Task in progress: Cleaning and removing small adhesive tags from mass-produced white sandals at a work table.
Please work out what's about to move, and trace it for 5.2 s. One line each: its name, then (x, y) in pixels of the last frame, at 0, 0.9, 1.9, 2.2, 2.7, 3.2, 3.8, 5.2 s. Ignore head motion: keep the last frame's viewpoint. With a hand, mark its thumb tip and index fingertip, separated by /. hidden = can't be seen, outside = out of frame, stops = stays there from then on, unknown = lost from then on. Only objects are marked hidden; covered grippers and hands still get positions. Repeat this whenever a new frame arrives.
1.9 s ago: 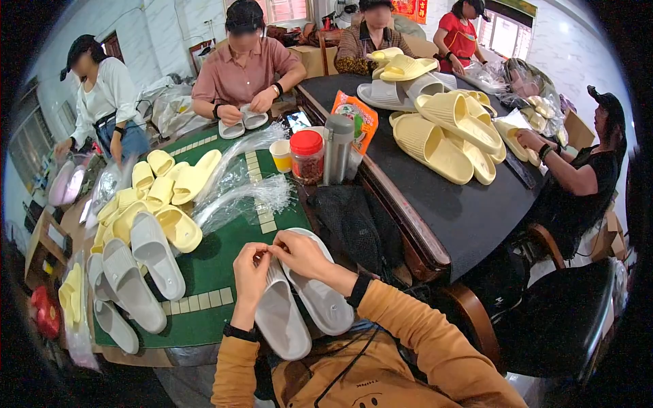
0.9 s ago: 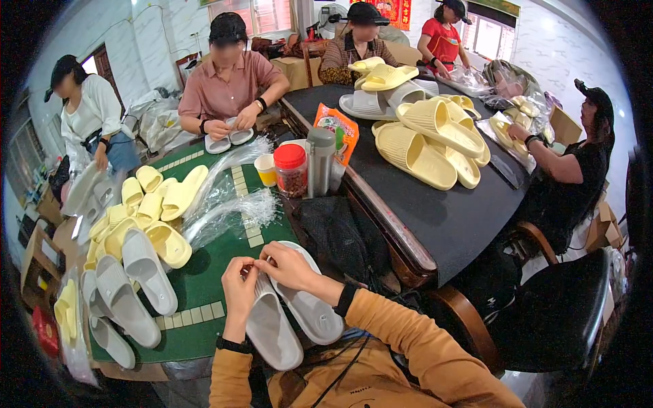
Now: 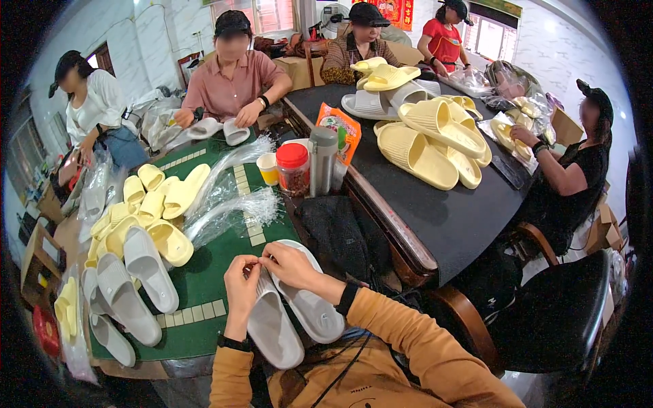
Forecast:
right hand: (261, 260)/(267, 257) (265, 255)/(269, 255) (264, 257)/(268, 255) (265, 258)/(269, 255) (267, 256)/(269, 254) (266, 255)/(268, 252) (267, 258)/(265, 257) (273, 250)/(272, 250)

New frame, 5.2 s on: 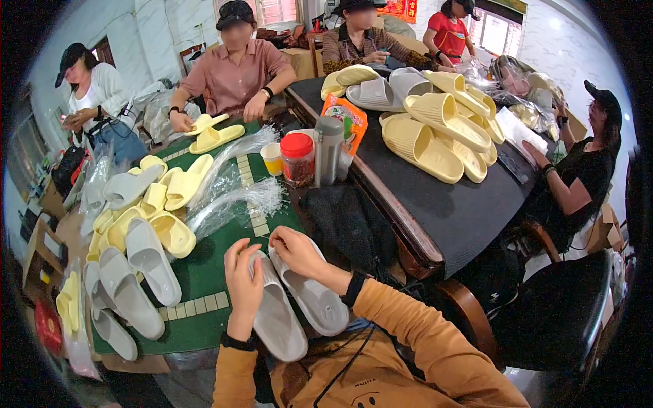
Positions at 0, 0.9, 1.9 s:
thin clear plastic tag fastener: (268, 244) (275, 237) (411, 196)
left hand: (258, 260)/(258, 248) (310, 319)/(298, 294) (316, 323)/(308, 298)
right hand: (277, 241)/(276, 241) (280, 237)/(279, 240) (435, 171)/(430, 169)

